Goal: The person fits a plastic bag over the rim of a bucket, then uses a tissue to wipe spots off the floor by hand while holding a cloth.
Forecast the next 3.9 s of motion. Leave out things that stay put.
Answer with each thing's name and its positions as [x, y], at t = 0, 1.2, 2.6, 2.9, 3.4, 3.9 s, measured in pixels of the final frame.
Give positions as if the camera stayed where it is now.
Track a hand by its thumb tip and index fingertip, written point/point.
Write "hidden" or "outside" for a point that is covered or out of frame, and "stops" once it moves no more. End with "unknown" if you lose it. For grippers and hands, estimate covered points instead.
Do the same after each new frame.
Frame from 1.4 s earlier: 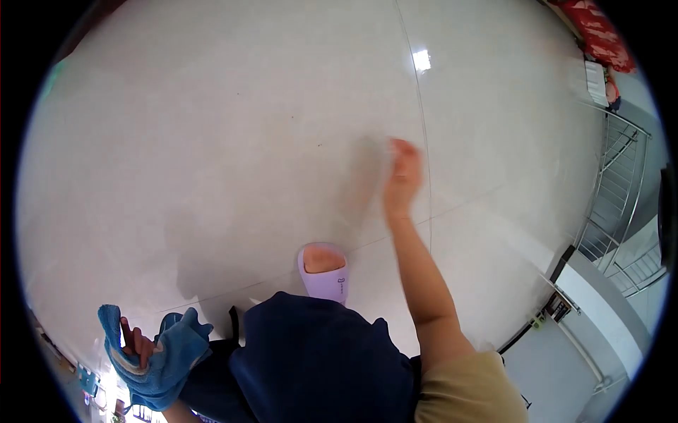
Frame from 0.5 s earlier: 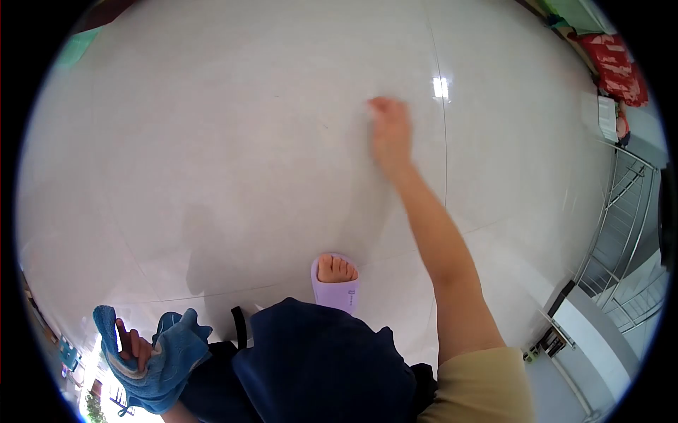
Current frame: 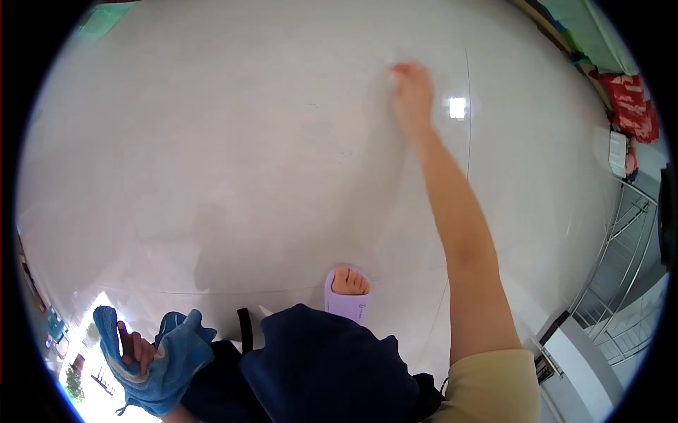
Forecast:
white tissue: [391, 77] [262, 15] [246, 133] [251, 137] [236, 146] [110, 178]
blue striped cloth: [161, 368] [168, 356] [156, 416] outside hidden [37, 281]
left hand: [120, 357]/[120, 324] [136, 378]/[132, 357] unknown
right hand: [400, 82]/[393, 76] [273, 18]/[263, 17] [256, 129]/[250, 130] [260, 132]/[255, 135] [245, 143]/[242, 144] [113, 168]/[113, 173]

